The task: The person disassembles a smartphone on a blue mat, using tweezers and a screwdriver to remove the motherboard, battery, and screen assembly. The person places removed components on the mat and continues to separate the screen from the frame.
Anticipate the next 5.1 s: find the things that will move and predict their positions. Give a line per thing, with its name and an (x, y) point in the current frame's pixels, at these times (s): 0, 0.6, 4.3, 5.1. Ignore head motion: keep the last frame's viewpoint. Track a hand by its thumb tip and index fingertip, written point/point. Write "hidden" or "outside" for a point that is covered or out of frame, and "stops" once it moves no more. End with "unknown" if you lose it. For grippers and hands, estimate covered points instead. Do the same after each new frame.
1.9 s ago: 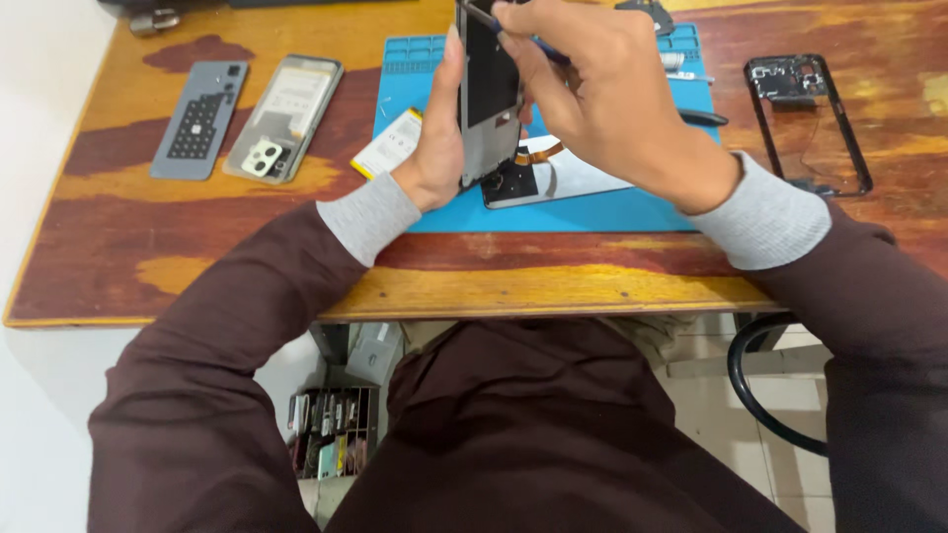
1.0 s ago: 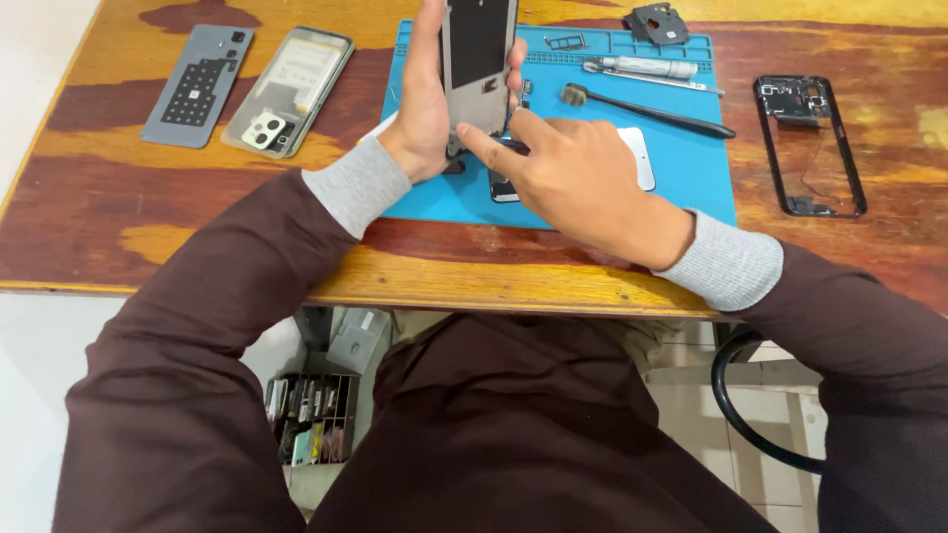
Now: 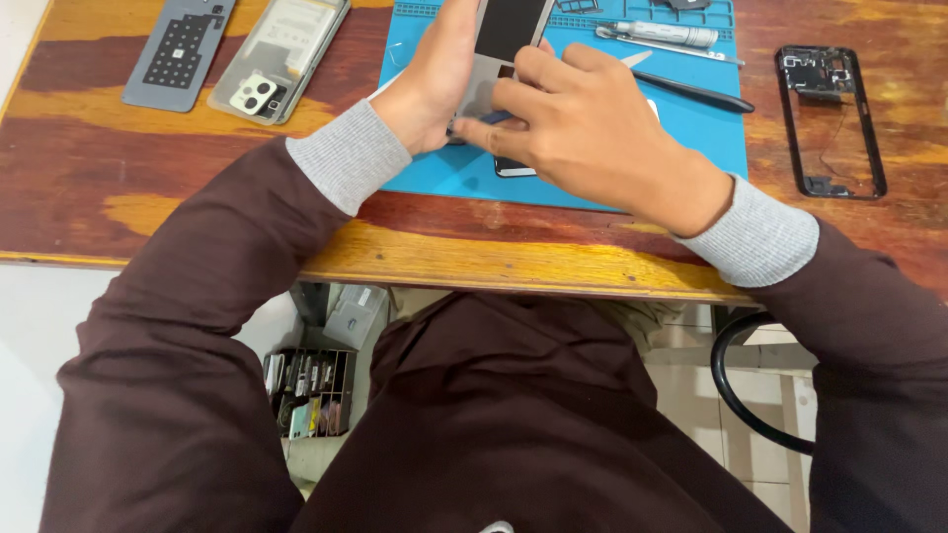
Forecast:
silver phone midframe with black panel: (501, 44) (499, 56) (535, 105) (537, 122)
left hand: outside/(536, 35) outside/(522, 44) (542, 31)/(567, 29) (550, 44)/(559, 60)
right hand: (512, 137)/(458, 124) (526, 135)/(481, 130) unknown

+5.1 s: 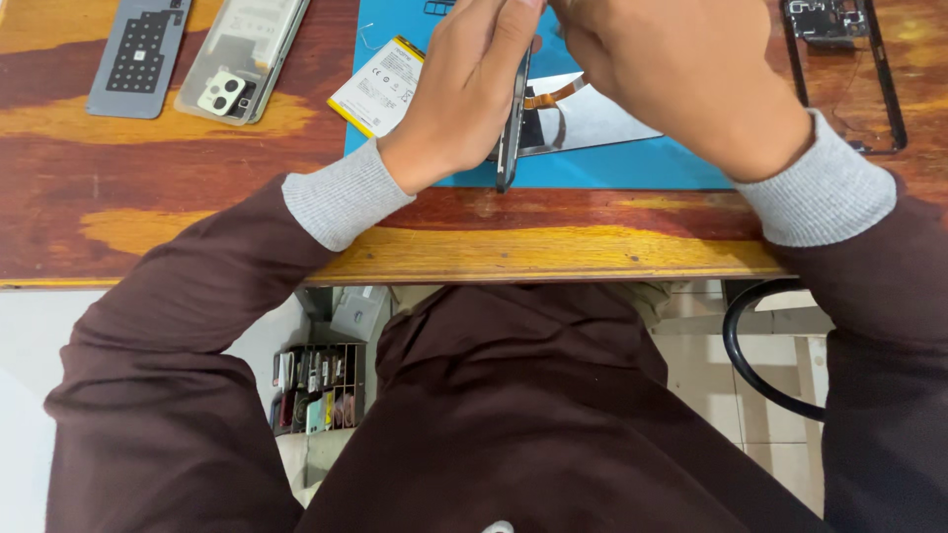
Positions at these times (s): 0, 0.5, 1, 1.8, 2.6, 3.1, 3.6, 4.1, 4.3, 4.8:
left hand: (523, 1)/(538, 20) (520, 3)/(525, 41) outside/(509, 47) outside/(508, 44) (521, 32)/(526, 31) (516, 21)/(514, 48) (505, 44)/(522, 27) (506, 41)/(519, 34) (506, 41)/(516, 37) (510, 48)/(512, 45)
right hand: (582, 5)/(581, 11) (611, 4)/(583, 7) (571, 41)/(540, 33) (560, 90)/(521, 91) (547, 128)/(517, 137) (547, 127)/(524, 137) (552, 130)/(532, 133) (546, 127)/(534, 129) (541, 124)/(532, 124) (545, 126)/(530, 121)

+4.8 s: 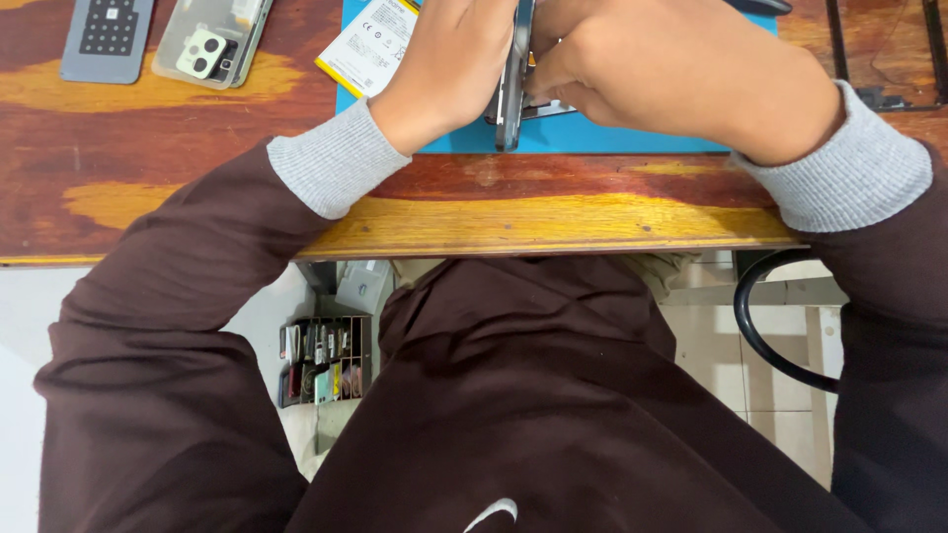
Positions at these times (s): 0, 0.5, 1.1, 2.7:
left hand: (509, 15)/(512, 12) (503, 14)/(519, 3) (502, 14)/(513, 10) outside/(518, 22)
right hand: (546, 98)/(531, 93) (570, 45)/(534, 43) (545, 55)/(559, 35) (540, 93)/(547, 50)

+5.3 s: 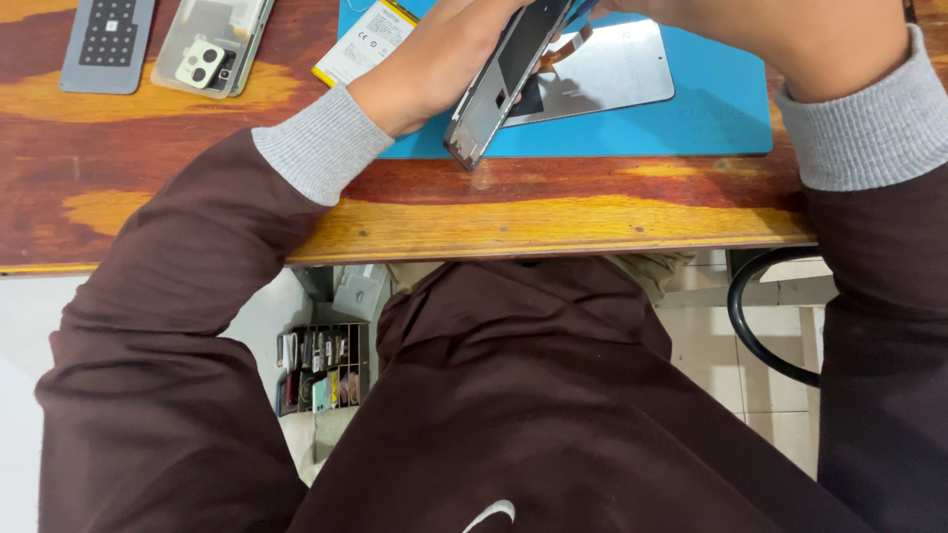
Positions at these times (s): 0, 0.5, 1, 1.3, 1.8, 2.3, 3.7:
silver phone midframe with black panel: (511, 62) (512, 65) (508, 66) (490, 76) (488, 73) (487, 65) (537, 53)
thin blue-handled scraping tool: hidden hidden (560, 41) (498, 133) (519, 115) (521, 82) hidden
left hand: outside/(547, 24) (524, 5)/(543, 31) outside/(536, 35) outside/(545, 16) outside/(551, 15) outside/(549, 24) outside

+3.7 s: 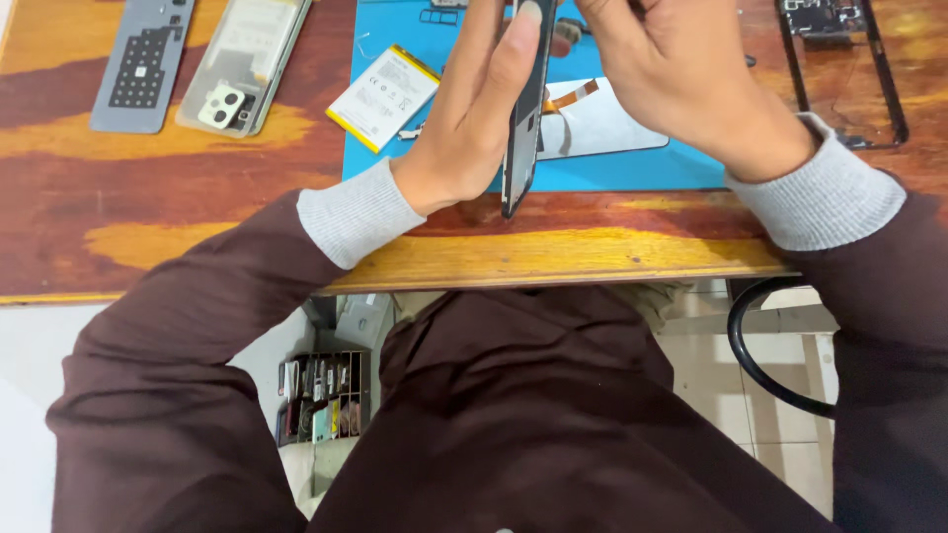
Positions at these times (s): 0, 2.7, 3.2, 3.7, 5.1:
silver phone midframe with black panel: (530, 96) (475, 75) (481, 78) (490, 75) (526, 60)
thin blue-handled scraping tool: hidden hidden hidden (627, 8) (443, 197)
left hand: (520, 36)/outside (472, 22)/(518, 43) (458, 23)/(520, 33) outside/(522, 31) outside

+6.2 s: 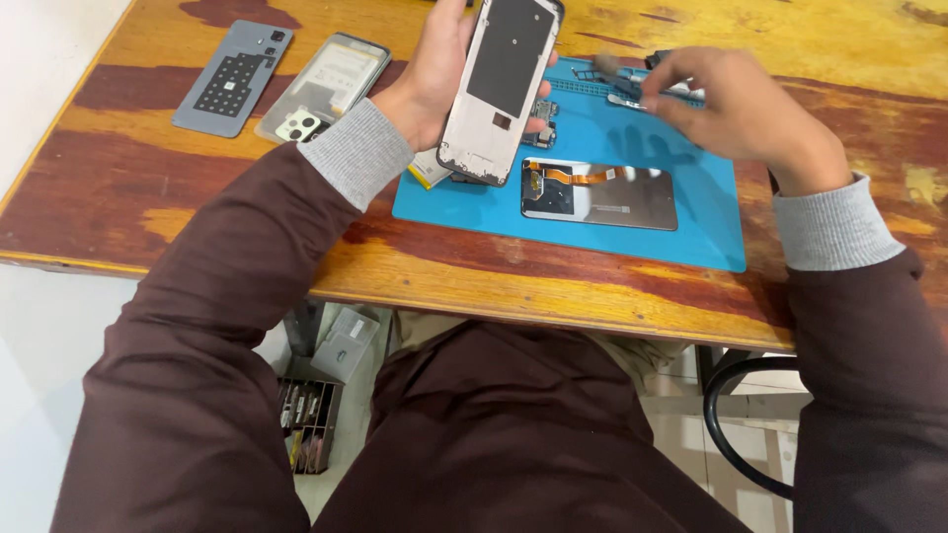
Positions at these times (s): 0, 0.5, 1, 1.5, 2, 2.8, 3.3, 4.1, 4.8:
silver phone midframe with black panel: (504, 86) (521, 94) (537, 105) (536, 104) (546, 112) (539, 102) (540, 124) (521, 87) (489, 57)
black cleaning brush: (667, 95) (569, 185) (548, 189) (533, 177) (559, 139) (646, 51) (632, 60) (631, 78) (612, 131)
left hand: outside/(544, 34) outside/(567, 48) (517, 8)/(588, 18) (512, 6)/(588, 38) outside/(603, 17) outside/(591, 55) (523, 12)/(604, 43) outside/(562, 47) outside
right hand: (649, 109)/(649, 96) (553, 201)/(548, 190) (544, 198)/(558, 199) (532, 178)/(560, 197) (562, 136)/(583, 162) (658, 41)/(673, 102) (640, 54)/(665, 115) (616, 89)/(659, 137) (598, 136)/(621, 153)

